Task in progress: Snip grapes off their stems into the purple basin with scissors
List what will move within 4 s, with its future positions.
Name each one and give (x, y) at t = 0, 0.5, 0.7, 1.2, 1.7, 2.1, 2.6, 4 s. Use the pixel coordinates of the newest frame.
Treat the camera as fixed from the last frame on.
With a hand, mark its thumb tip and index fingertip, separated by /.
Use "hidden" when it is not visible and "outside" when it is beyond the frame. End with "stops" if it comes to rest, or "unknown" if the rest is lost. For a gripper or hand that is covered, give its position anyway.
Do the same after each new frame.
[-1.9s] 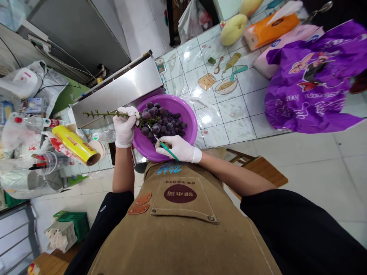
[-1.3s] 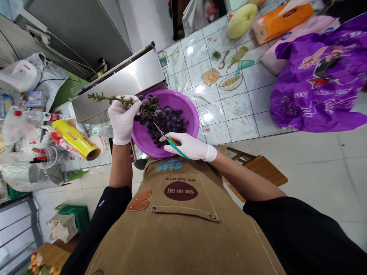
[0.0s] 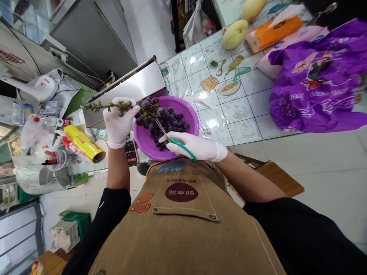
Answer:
bunch of dark grapes on a long green stem: (140, 109) (141, 121) (138, 124) (138, 128) (138, 125) (140, 125) stops
scissors with green and yellow handles: (170, 140) (184, 140) (181, 141) (176, 148) (173, 146) (174, 144) (175, 142) (174, 145)
left hand: (139, 104)/(133, 104) (137, 121)/(124, 120) (131, 128)/(118, 124) (137, 132)/(126, 129) (135, 129)/(121, 126) (140, 129)/(127, 125) (143, 126)/(134, 125) (138, 127)/(129, 123)
right hand: (163, 147)/(160, 144) (184, 128)/(165, 155) (179, 128)/(162, 157) (169, 157)/(172, 160) (164, 157)/(173, 159) (162, 155)/(177, 156) (165, 151)/(170, 156) (169, 153)/(182, 150)

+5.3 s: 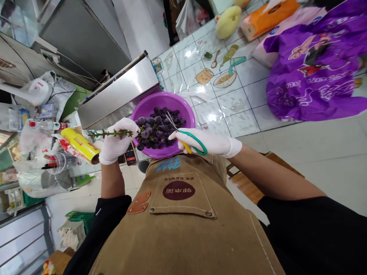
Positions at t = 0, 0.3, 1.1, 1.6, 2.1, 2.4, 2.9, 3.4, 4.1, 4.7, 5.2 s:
bunch of dark grapes on a long green stem: (140, 134) (143, 137) (148, 139) (146, 136) (148, 137) (147, 136) (132, 146) (81, 216) (96, 191) (107, 172) (114, 165)
scissors with green and yellow handles: (181, 136) (183, 141) (177, 139) (180, 140) (183, 139) (185, 138) (164, 124) (127, 159) (142, 164) (153, 174) (156, 161)
left hand: (138, 134)/(135, 132) (140, 138)/(142, 139) (144, 140)/(150, 144) (140, 138)/(148, 142) (140, 140)/(150, 143) (139, 139)/(148, 144) (127, 152)/(132, 159) (75, 225)/(76, 232) unknown
right hand: (170, 138)/(174, 145) (170, 151)/(186, 151) (161, 150)/(181, 147) (169, 150)/(187, 147) (174, 150)/(191, 146) (177, 148)/(191, 143) (154, 134)/(158, 127) (120, 173)/(122, 163) (140, 178)/(139, 169) (139, 177)/(148, 187) (142, 160)/(147, 174)

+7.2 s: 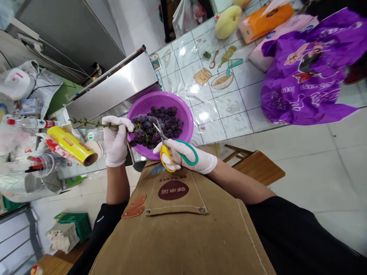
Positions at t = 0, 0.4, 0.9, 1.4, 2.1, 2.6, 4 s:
bunch of dark grapes on a long green stem: (136, 130) (130, 133) (129, 136) (131, 138) (126, 138) (125, 135) (131, 121)
scissors with green and yellow handles: (169, 145) (166, 146) (165, 127) (166, 116) (171, 152) (166, 151) (170, 141)
left hand: (127, 124)/(118, 125) (97, 125)/(104, 129) (90, 131)/(104, 135) (102, 129)/(111, 133) (81, 139)/(100, 139) (78, 142)/(98, 144) (87, 119)/(109, 118)
right hand: (164, 136)/(157, 153) (152, 147)/(159, 154) (153, 133)/(158, 116) (159, 121)/(160, 108) (161, 161)/(168, 158) (161, 156)/(165, 149) (163, 146)/(169, 141)

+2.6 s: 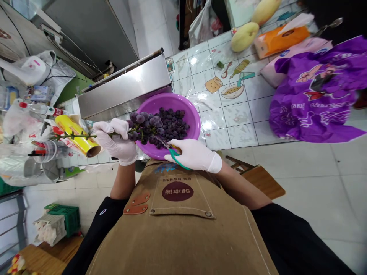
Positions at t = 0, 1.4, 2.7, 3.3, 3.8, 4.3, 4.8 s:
bunch of dark grapes on a long green stem: (136, 129) (142, 117) (143, 118) (148, 119) (151, 117) (150, 115) (140, 114)
scissors with green and yellow handles: (171, 151) (176, 142) (171, 148) (173, 140) (172, 137) (170, 141) (171, 147)
left hand: (93, 128)/(109, 134) (104, 108)/(122, 111) (90, 95)/(113, 111) (107, 99)/(128, 110) (119, 94)/(134, 110) (108, 93)/(128, 109) (77, 107)/(113, 114)
right hand: (165, 156)/(169, 149) (169, 146)/(174, 143) (163, 154)/(171, 152) (168, 149)/(179, 143) (169, 144)/(175, 138) (164, 148)/(174, 146) (156, 153)/(164, 147)

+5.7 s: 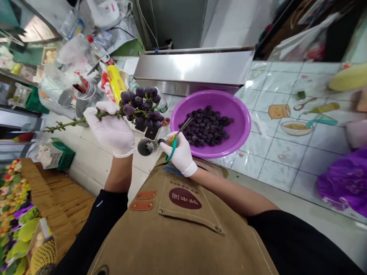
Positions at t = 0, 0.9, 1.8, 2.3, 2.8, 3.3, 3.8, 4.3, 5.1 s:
bunch of dark grapes on a long green stem: (131, 109) (183, 116) (216, 110) (222, 111) (219, 111) (221, 111) (215, 112) (225, 117) (200, 104)
scissors with green and yellow handles: (175, 139) (233, 159) (218, 143) (221, 141) (221, 139) (217, 137) (218, 141) (230, 133) (232, 135)
left hand: (79, 105)/(103, 119) (124, 85)/(151, 102) (192, 78)/(189, 100) (198, 87)/(193, 106) (202, 92)/(193, 106) (204, 97)/(195, 110) (200, 89)/(196, 106) (212, 96)/(207, 108) (154, 73)/(175, 86)
right hand: (157, 144)/(167, 139) (217, 155)/(216, 138) (226, 134)/(200, 147) (226, 129)/(203, 143) (225, 125)/(201, 138) (219, 122)/(203, 134) (212, 136)/(203, 143) (212, 129)/(222, 122) (222, 127)/(215, 128)

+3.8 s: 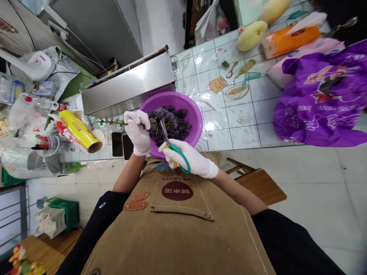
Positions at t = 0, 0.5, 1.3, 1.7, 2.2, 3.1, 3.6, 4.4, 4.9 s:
bunch of dark grapes on a long green stem: (153, 124) (160, 126) (145, 118) (145, 120) (149, 126) (154, 137) (143, 133) (138, 127) (134, 126)
scissors with green and yellow handles: (170, 145) (178, 131) (179, 133) (163, 137) (168, 133) (176, 141) (178, 145) (173, 147) (184, 141)
left hand: (125, 116)/(137, 124) (133, 119)/(145, 123) (86, 116)/(113, 116) (84, 123)/(115, 123) unknown
right hand: (160, 146)/(162, 151) (163, 135)/(169, 124) (164, 134)/(167, 132) (159, 119)/(144, 140) (169, 117)/(152, 125) (174, 125)/(165, 136) (171, 148)/(164, 149) (163, 153)/(168, 155) (176, 141)/(169, 145)

